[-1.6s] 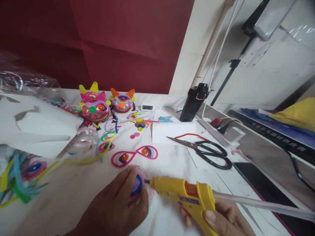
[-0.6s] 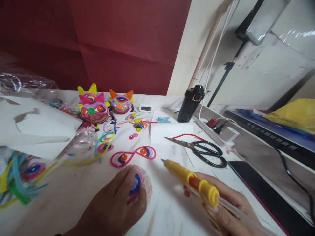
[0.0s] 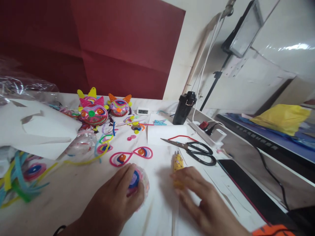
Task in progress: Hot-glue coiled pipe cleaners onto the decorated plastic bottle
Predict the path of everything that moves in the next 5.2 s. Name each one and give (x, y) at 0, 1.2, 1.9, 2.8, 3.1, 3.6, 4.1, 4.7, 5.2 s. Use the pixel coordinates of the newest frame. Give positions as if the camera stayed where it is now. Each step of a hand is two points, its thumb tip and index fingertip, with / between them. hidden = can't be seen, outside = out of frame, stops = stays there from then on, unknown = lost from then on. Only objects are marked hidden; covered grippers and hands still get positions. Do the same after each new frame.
yellow hot glue gun: (178, 170) (188, 180) stops
clear plastic bottle piece with pink and blue coil: (137, 183) hidden (137, 182) (137, 185) (136, 192) (132, 193) (130, 194) (129, 191) (130, 190)
right hand: (178, 190)/(167, 181) (147, 197)/(134, 189) (145, 196)/(139, 181) (149, 202)/(134, 191) (149, 206)/(134, 192) (152, 206)/(136, 193) (151, 203)/(136, 194) (152, 198)/(138, 195) (154, 198)/(138, 194)

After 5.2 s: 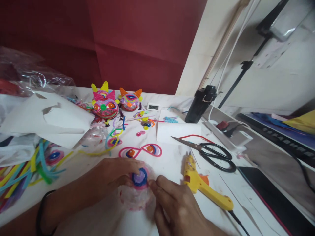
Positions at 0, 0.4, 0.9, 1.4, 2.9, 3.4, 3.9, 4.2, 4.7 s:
clear plastic bottle piece with pink and blue coil: (137, 187) (136, 187) (136, 186) (137, 187) (152, 196) (152, 192) (152, 192) stops
right hand: (162, 200)/(145, 192) (160, 200)/(145, 187) (159, 199)/(146, 183) (152, 193)/(151, 197) (156, 217)/(154, 177) (159, 201)/(150, 170) (205, 196)/(194, 178) (215, 197)/(203, 175) (203, 193)/(199, 182)

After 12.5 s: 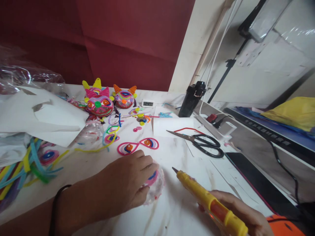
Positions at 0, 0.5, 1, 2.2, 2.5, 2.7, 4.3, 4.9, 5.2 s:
yellow hot glue gun: hidden (197, 195) hidden (215, 205) (195, 176) (189, 173) (196, 174) stops
clear plastic bottle piece with pink and blue coil: (153, 184) (153, 183) (153, 183) (152, 183) (153, 182) (153, 183) (147, 183) stops
left hand: (147, 184)/(158, 179) (140, 183)/(156, 179) (139, 183)/(158, 177) (143, 181)/(155, 180) (143, 181)/(158, 179) (143, 181)/(158, 179) (133, 181)/(153, 171) (129, 180)/(151, 175) (134, 176)/(153, 173)

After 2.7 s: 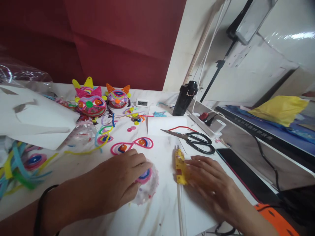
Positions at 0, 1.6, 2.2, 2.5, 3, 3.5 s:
clear plastic bottle piece with pink and blue coil: (146, 182) (141, 183) (140, 184) (138, 183) (138, 183) (140, 189)
left hand: (136, 181)/(152, 178) (126, 181)/(147, 170) (122, 181)/(144, 175) (128, 177)/(146, 172) (129, 177)/(149, 165) (130, 186)/(142, 185)
right hand: (192, 180)/(183, 171) (147, 181)/(143, 186) (146, 180)/(143, 185) (146, 180)/(145, 186) (147, 180)/(142, 184) (150, 180)/(144, 187)

